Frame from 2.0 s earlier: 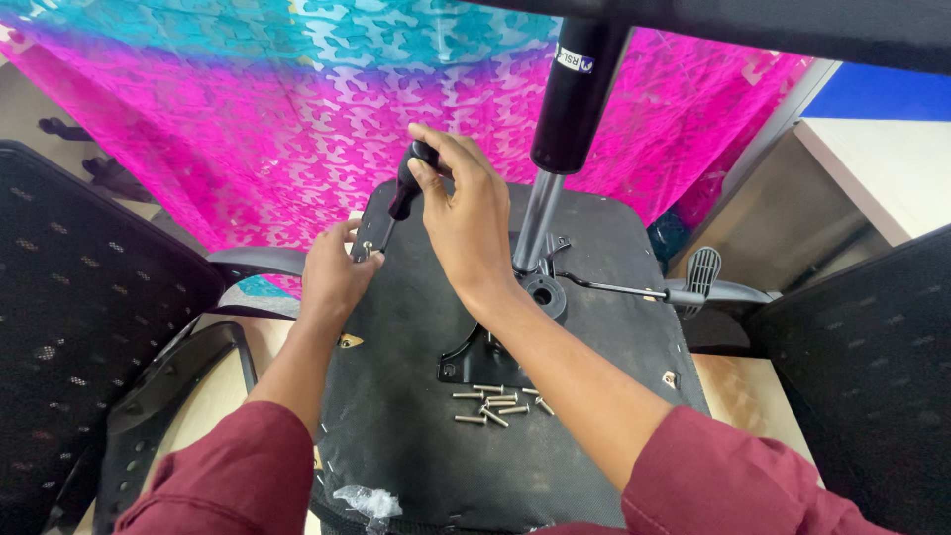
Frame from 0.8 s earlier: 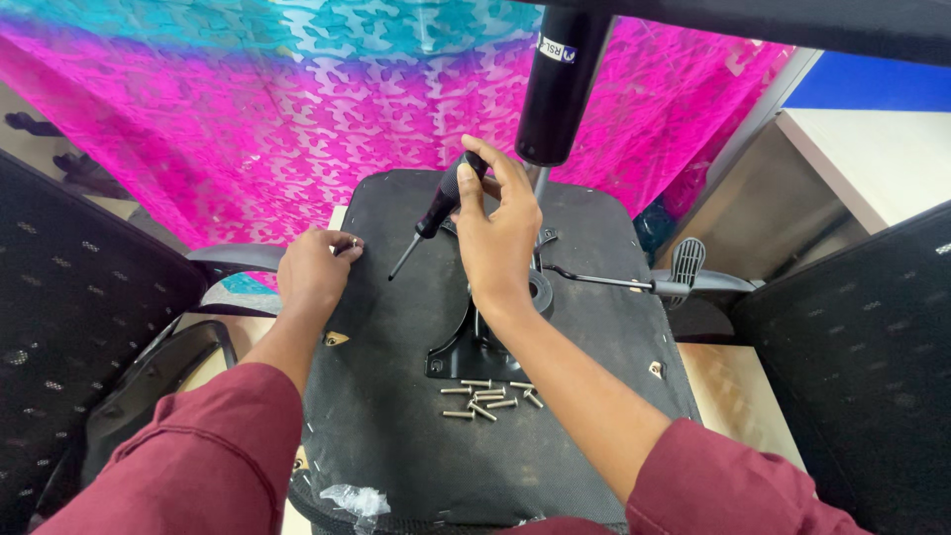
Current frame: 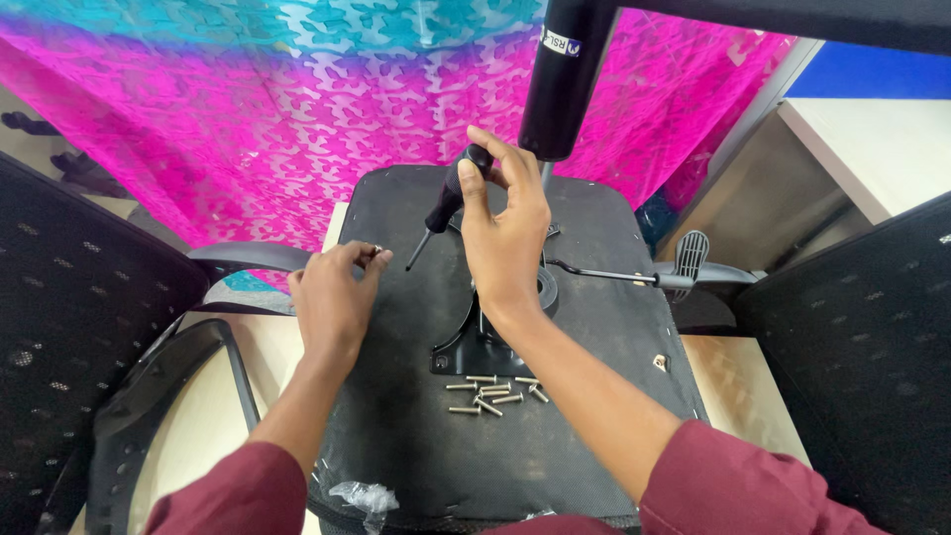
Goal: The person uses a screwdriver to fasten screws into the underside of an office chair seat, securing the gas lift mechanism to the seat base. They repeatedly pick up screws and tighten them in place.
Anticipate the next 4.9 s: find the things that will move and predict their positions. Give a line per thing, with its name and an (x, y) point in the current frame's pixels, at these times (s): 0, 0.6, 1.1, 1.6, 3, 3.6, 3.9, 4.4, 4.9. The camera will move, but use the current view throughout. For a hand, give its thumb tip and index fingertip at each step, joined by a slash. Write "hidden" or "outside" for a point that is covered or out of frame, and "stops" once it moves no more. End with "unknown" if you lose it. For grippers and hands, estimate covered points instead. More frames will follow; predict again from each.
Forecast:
black-handled screwdriver: (446, 205) (551, 285) (603, 315) (607, 316) (622, 317) (619, 319) (638, 312) (673, 309) (678, 307)
silver screw: (376, 250) (430, 392) (431, 392) hidden (435, 392) stops
silver screw: (526, 380) (526, 380) (526, 380) (526, 380) hidden hidden hidden (579, 373) (589, 364)
left hand: (387, 255)/(374, 257) (435, 400)/(436, 381) (442, 396)/(436, 370) (526, 396)/(514, 376) (543, 400)/(533, 396) (542, 392)/(535, 393) (552, 368)/(565, 341) (586, 374)/(577, 363) (580, 370)/(589, 352)
right hand: (460, 167)/(471, 134) (592, 223)/(576, 206) (641, 266)/(624, 255) (629, 269)/(630, 245) (638, 273)/(650, 242) (637, 274)/(649, 244) (670, 264)/(684, 238) (715, 260)/(732, 236) (721, 258)/(738, 238)

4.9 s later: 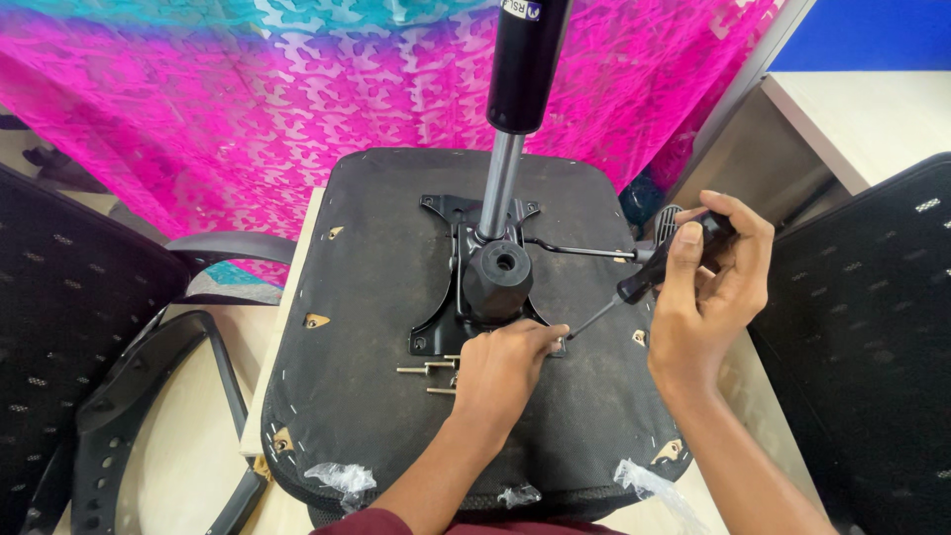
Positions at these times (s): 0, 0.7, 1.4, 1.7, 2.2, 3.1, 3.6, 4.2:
black-handled screwdriver: (646, 276) (639, 275) (622, 279) (622, 279) (623, 280) (616, 269) (610, 276) (602, 274)
right hand: (689, 226)/(705, 205) (675, 222)/(694, 204) (650, 231)/(671, 212) (648, 231)/(668, 209) (656, 232)/(673, 214) (658, 223)/(655, 191) (629, 214)/(639, 192) (634, 223)/(648, 193)

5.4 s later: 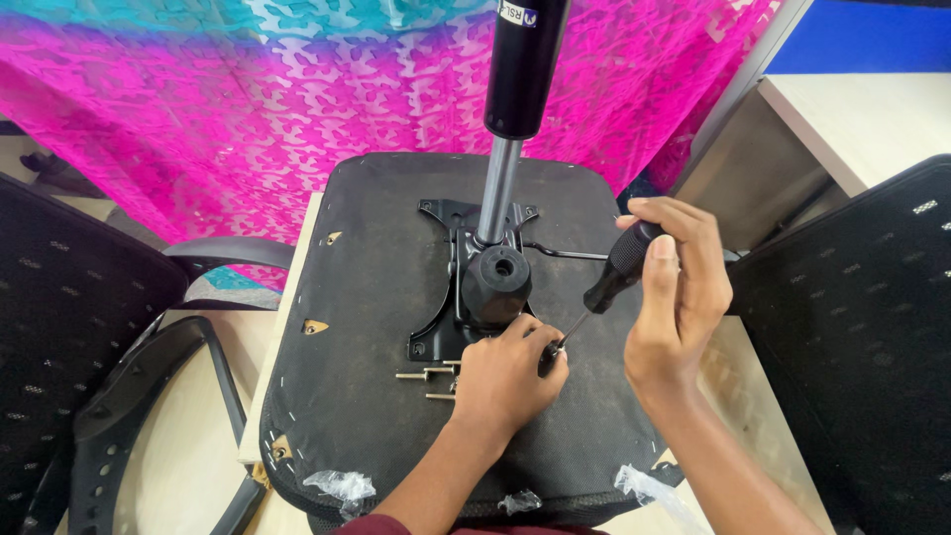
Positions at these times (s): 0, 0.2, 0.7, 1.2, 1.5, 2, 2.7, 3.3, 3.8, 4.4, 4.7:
left hand: (560, 353)/(556, 340) (561, 354)/(555, 341) (559, 352)/(555, 338) (565, 353)/(558, 326) (601, 345)/(571, 288) (615, 305)/(601, 263) (622, 319)/(595, 275) (613, 319)/(585, 246) (610, 301)/(595, 270) (608, 309)/(591, 275) (612, 313)/(591, 281)
right hand: (654, 234)/(637, 205) (621, 230)/(632, 209) (652, 240)/(639, 202) (623, 225)/(633, 201) (649, 240)/(648, 212) (635, 241)/(633, 213) (639, 238)/(635, 219) (614, 238)/(626, 216) (641, 246)/(626, 214) (617, 242)/(628, 218) (621, 240)/(629, 219)

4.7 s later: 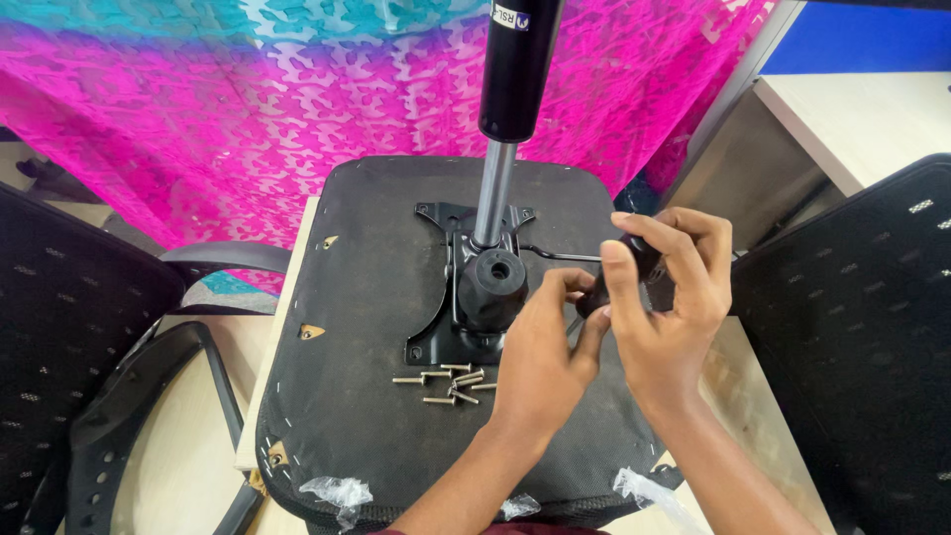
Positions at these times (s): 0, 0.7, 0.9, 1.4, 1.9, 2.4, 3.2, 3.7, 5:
left hand: (609, 315)/(588, 283) (602, 318)/(584, 281) (610, 322)/(580, 258) (601, 318)/(587, 278) (608, 321)/(572, 254) (606, 319)/(580, 287) (606, 310)/(599, 275) (619, 324)/(586, 279) (601, 309)/(587, 287)
right hand: (617, 242)/(625, 221) (608, 242)/(619, 217) (623, 241)/(628, 205) (608, 254)/(616, 224) (623, 245)/(619, 214) (617, 247)/(621, 220) (636, 253)/(627, 226) (611, 242)/(627, 216) (626, 257)/(614, 224)

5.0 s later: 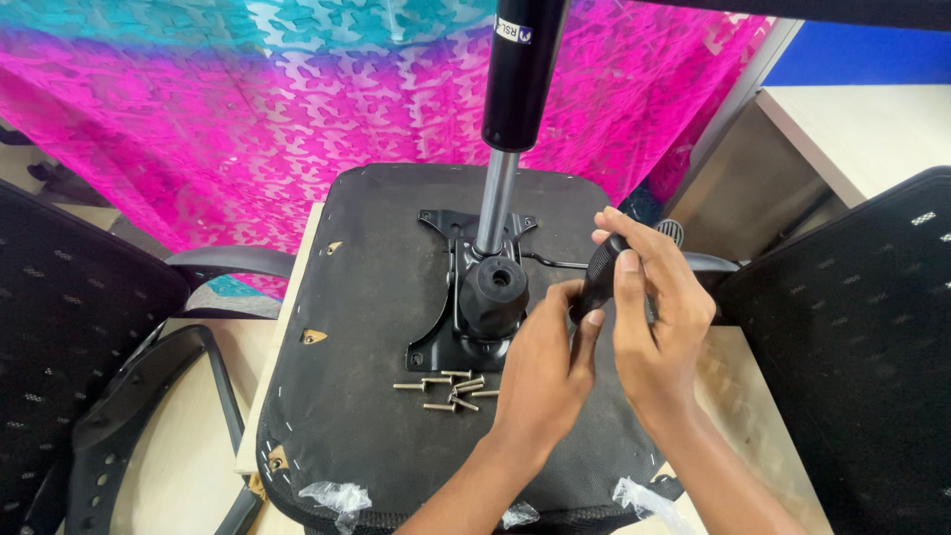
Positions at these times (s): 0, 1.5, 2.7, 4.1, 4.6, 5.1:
black-handled screwdriver: (593, 291) (591, 299) (589, 298) (590, 302) (583, 299) (526, 276)
silver screw: (407, 386) (407, 386) (407, 386) (407, 386) (403, 383) (407, 358)
left hand: (600, 313)/(586, 291) (611, 329)/(583, 286) (608, 333)/(584, 278) (598, 333)/(577, 281) (418, 358)/(414, 349) (402, 368)/(397, 358)
right hand: (624, 261)/(613, 228) (627, 252)/(611, 229) (612, 257)/(613, 228) (614, 262)/(627, 230) (581, 255)/(599, 227) (530, 229)/(550, 197)

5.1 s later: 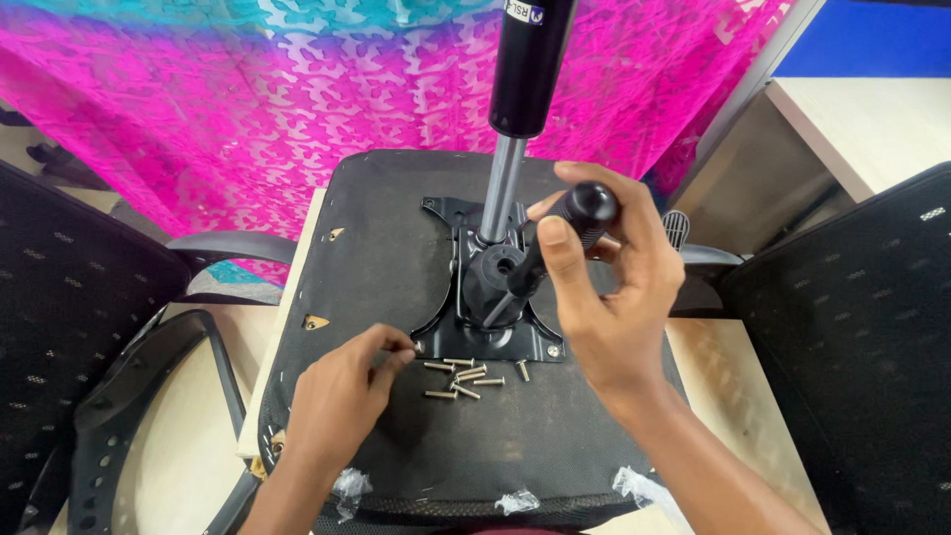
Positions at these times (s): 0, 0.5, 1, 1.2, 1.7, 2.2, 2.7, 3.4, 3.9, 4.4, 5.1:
black-handled screwdriver: (536, 265) (468, 252) (461, 253) (454, 254) (437, 257) (416, 263) (418, 273) (420, 273) (423, 277) (418, 271) (428, 263)
left hand: (406, 358)/(401, 348) (412, 333)/(404, 317) (416, 340)/(410, 320) (423, 345)/(406, 327) (422, 338)/(408, 327) (429, 339)/(417, 327) (429, 341)/(419, 330) (426, 340)/(419, 332) (428, 337)/(421, 328) (426, 342)/(421, 333) (446, 298)/(380, 251)
right hand: (542, 217)/(563, 184) (477, 201)/(488, 166) (472, 206)/(483, 167) (456, 208)/(468, 168) (431, 209)/(430, 148) (414, 214)/(394, 164) (392, 244)/(390, 192) (407, 225)/(390, 170) (395, 239)/(395, 189) (427, 227)/(405, 181) (433, 211)/(415, 165)

